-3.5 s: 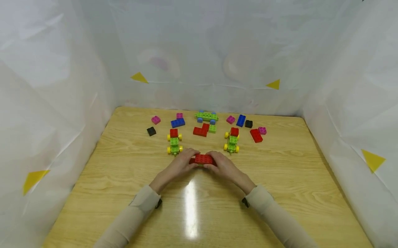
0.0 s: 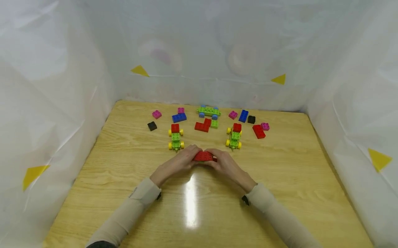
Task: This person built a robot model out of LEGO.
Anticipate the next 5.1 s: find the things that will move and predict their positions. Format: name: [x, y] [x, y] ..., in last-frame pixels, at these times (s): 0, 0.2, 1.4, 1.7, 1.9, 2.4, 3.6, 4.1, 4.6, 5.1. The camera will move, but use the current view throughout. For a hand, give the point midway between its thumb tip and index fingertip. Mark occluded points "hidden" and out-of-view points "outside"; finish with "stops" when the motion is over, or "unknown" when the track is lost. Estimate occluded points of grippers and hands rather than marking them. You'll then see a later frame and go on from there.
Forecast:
flat red 2x4 LEGO plate: [204, 156] [204, 156] [204, 156] [203, 155] [204, 155] [203, 154] [158, 133] [144, 128] [151, 128] [157, 133]
left hand: [203, 158] [204, 157] [204, 156] [204, 156] [204, 156] [203, 155] [159, 137] [143, 132] [150, 132] [157, 134]

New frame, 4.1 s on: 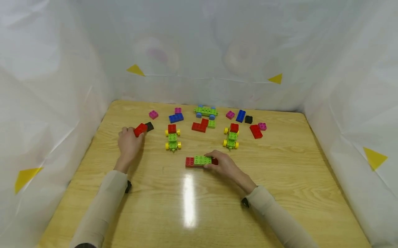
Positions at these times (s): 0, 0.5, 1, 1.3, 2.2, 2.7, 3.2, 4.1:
flat red 2x4 LEGO plate: [140, 130] [147, 129] [154, 134] stops
flat blue 2x4 LEGO plate: [176, 118] [176, 118] [176, 118] [176, 118] [176, 116] [177, 107] [193, 142] [203, 159]
left hand: [140, 133] [147, 133] [154, 134] [163, 122] [175, 118] [177, 110] [192, 144] [203, 160]

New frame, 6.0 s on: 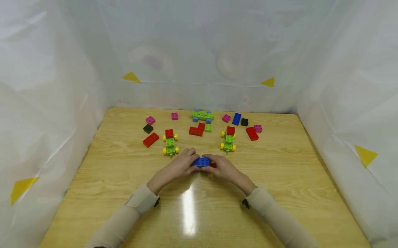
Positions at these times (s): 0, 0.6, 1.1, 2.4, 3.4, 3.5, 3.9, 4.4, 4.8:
right hand: [203, 163] [203, 163] [203, 163] [204, 166] [204, 164] [205, 161] [216, 142] [235, 114] [238, 113]

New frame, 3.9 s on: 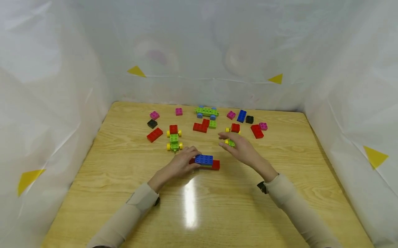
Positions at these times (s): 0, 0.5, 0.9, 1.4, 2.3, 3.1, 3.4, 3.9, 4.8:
flat blue 2x4 LEGO plate: [242, 116] [242, 116] [242, 116] [242, 115] [237, 108] [209, 158] stops
right hand: [221, 139] [241, 111] [244, 110] [242, 114] [239, 109] [211, 159] stops

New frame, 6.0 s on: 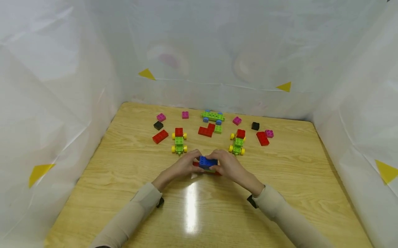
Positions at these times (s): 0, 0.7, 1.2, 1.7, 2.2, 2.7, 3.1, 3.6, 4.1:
left hand: [206, 166] [206, 167] [207, 164] [207, 165] [206, 164] [182, 132] [180, 127] [183, 132] [184, 137]

